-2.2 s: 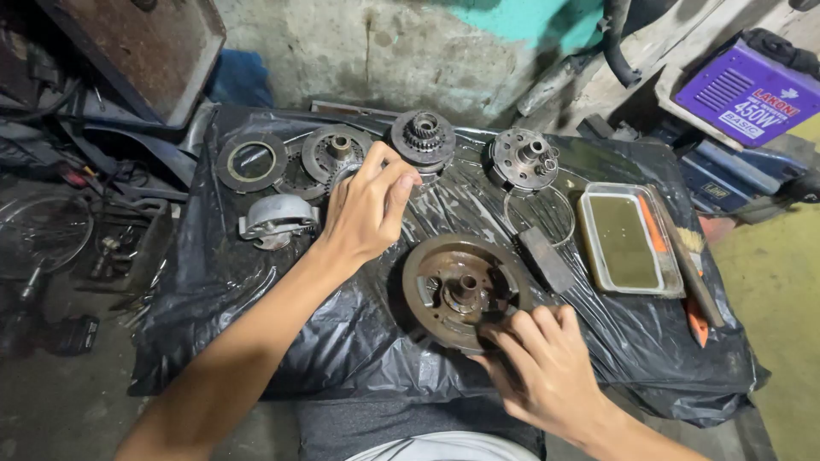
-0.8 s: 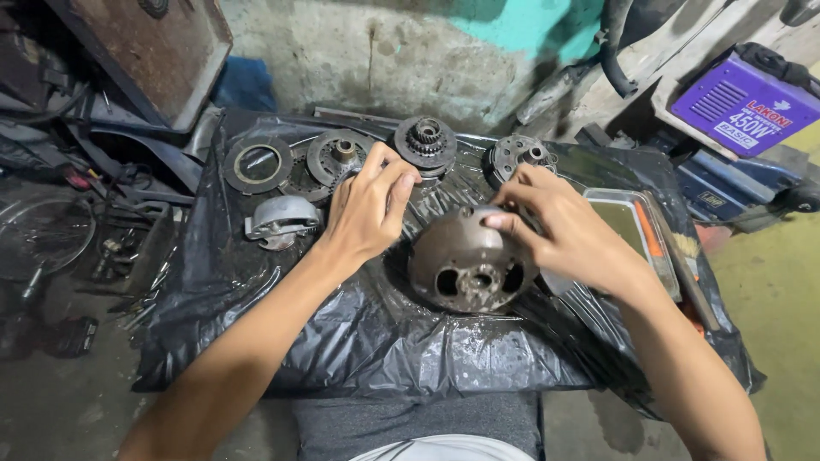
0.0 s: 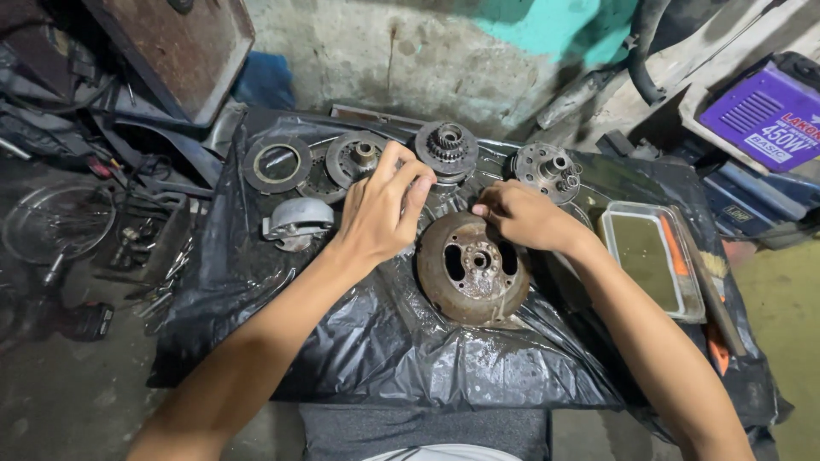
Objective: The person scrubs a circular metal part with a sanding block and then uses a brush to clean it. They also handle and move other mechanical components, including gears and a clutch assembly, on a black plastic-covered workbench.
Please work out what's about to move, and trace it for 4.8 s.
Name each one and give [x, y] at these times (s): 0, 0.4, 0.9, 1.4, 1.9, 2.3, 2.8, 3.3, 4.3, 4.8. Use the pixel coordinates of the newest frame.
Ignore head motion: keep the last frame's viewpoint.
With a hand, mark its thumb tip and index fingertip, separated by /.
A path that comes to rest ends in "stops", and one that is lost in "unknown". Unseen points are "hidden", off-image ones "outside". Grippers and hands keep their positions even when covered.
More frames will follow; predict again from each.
gray sanding block: [573, 276] [570, 271] [568, 266] [665, 247] [712, 272] [708, 325] [673, 268] [669, 255] [535, 268] [537, 303]
left hand: [424, 182]/[428, 185] [442, 198]/[437, 207] [460, 218]/[459, 215] [455, 217]/[463, 196] [453, 208]/[464, 194] [453, 207]/[463, 197] [454, 207]/[461, 198] [453, 206]/[460, 198] [454, 204]/[452, 223] [453, 207]/[453, 225]
right hand: [477, 209]/[484, 211] [554, 251]/[571, 236] [555, 288]/[572, 250] [651, 265]/[671, 242] [684, 291]/[715, 268] [688, 346]/[716, 325] [653, 282]/[672, 258] [647, 272]/[675, 245] [524, 290]/[512, 264] [513, 322]/[513, 298]

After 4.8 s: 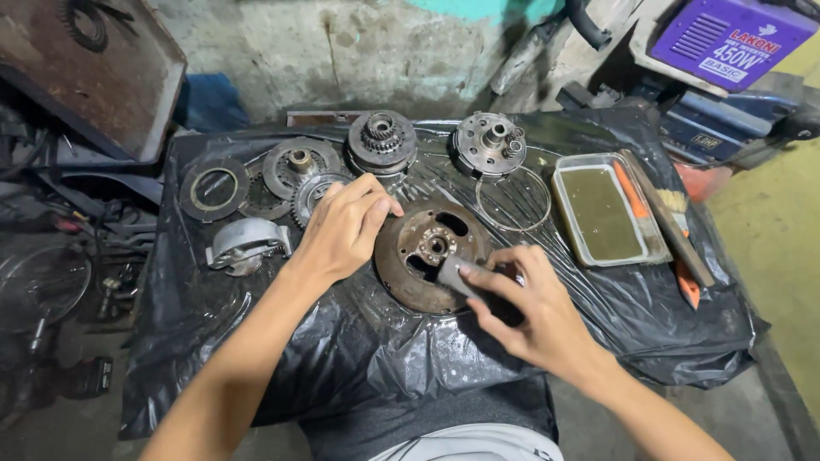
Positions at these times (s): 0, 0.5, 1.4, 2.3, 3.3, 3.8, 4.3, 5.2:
gray sanding block: [474, 284] [465, 304] [484, 271] [475, 271] [478, 248] [474, 259] stops
dark clutch friction ring: [214, 188] [214, 188] hidden [217, 182] [235, 185] [239, 184] [230, 182] [267, 160]
left hand: [386, 200]/[396, 217] [384, 199]/[394, 214] [288, 151]/[283, 147] [202, 189]/[198, 177] [265, 208]/[222, 152] [280, 218]/[238, 146] [254, 214]/[223, 146] [289, 205]/[267, 126]
right hand: [471, 302]/[466, 279] [478, 320]/[462, 298] [495, 295]/[486, 266] [475, 296]/[475, 267] [477, 266]/[473, 249] [478, 278]/[474, 265] [476, 274]/[469, 258] [476, 272]/[470, 256]

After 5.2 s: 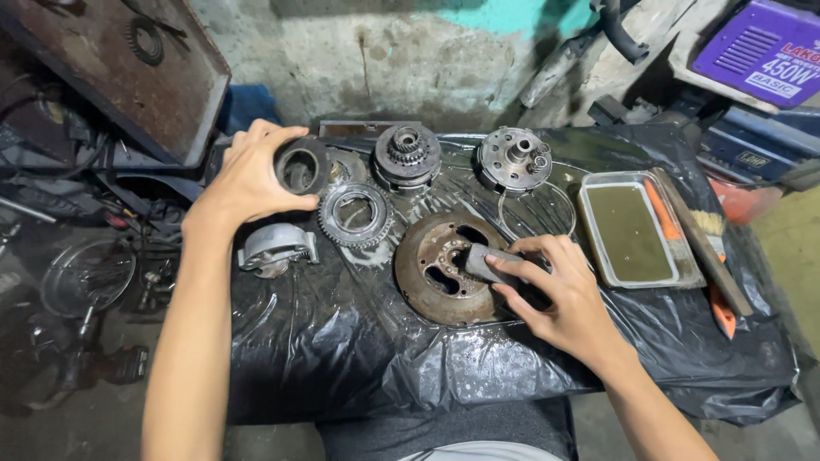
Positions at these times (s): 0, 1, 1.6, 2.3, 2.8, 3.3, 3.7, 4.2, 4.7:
gray sanding block: [495, 265] [494, 270] [494, 273] [471, 262] stops
dark clutch friction ring: [301, 168] [330, 169] [334, 172] stops
left hand: [320, 211]/[302, 136] [314, 221]/[331, 138] [338, 207]/[304, 163] [353, 231]/[323, 175] [321, 224]/[330, 138] [329, 217]/[337, 134] [331, 216]/[342, 131] [330, 217]/[339, 129] [332, 221]/[361, 154]
right hand: [499, 284]/[493, 267] [500, 288]/[491, 273] [498, 291]/[490, 275] [481, 283]/[478, 269] stops

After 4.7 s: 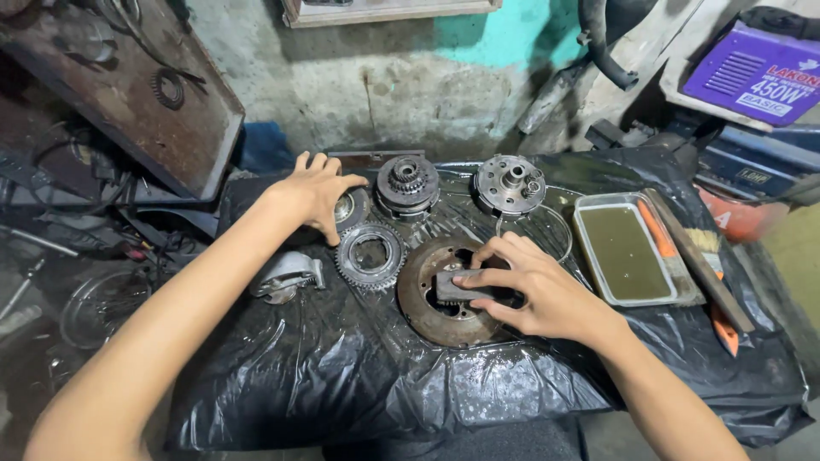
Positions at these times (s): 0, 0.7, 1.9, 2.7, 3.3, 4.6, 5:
dark clutch friction ring: [338, 205] [316, 210] [283, 203] [273, 206] [273, 206] hidden hidden
clutch hub plate with brass bushing: [338, 205] [315, 210] [282, 203] [273, 206] stops
dark clutch friction ring: [296, 218] [296, 218] [296, 218] [236, 239] [214, 246] [276, 208] [278, 208]
left hand: [334, 247]/[361, 182] [323, 252]/[321, 182] [297, 237]/[279, 169] [264, 259]/[220, 220] [223, 275]/[187, 227] [301, 221]/[270, 185] [320, 247]/[315, 223]

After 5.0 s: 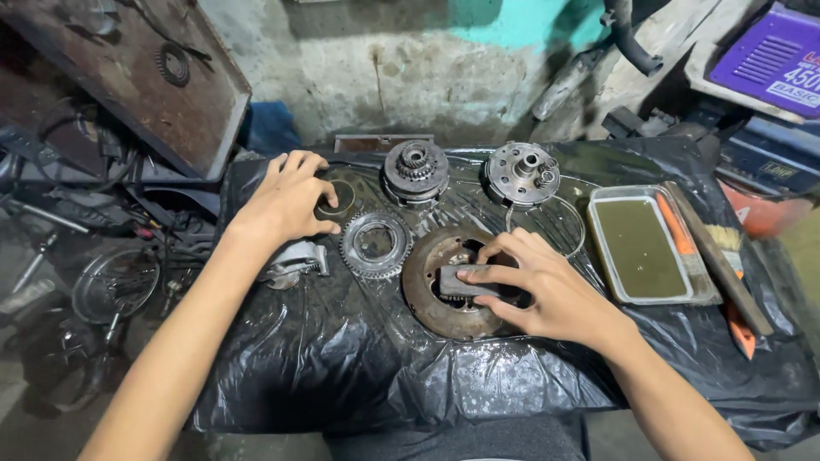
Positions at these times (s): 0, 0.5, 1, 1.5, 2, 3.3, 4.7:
silver toothed ring gear: [377, 245] [377, 245] [377, 245] [377, 245] [377, 245] [377, 242] [402, 244]
left hand: [331, 233]/[327, 209] [342, 237]/[324, 212] [310, 224]/[284, 165] [314, 227]/[302, 158] [329, 240]/[326, 214] [355, 234]/[343, 214] [377, 239]/[385, 206]

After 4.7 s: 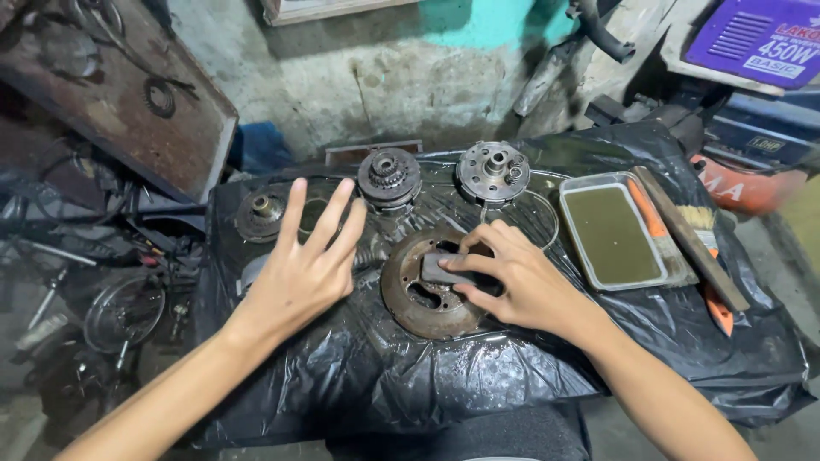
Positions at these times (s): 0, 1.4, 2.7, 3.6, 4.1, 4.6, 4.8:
silver toothed ring gear: [355, 254] [347, 316] stops
oily clutch friction ring: [314, 215] [314, 215] hidden [317, 213] [290, 202] [287, 195] [272, 194]
left hand: [344, 249]/[351, 217] [348, 307]/[343, 282] [333, 229]/[311, 202] [326, 225]/[312, 209] [275, 197]/[270, 203] [263, 179]/[258, 184] [239, 179]/[238, 184]

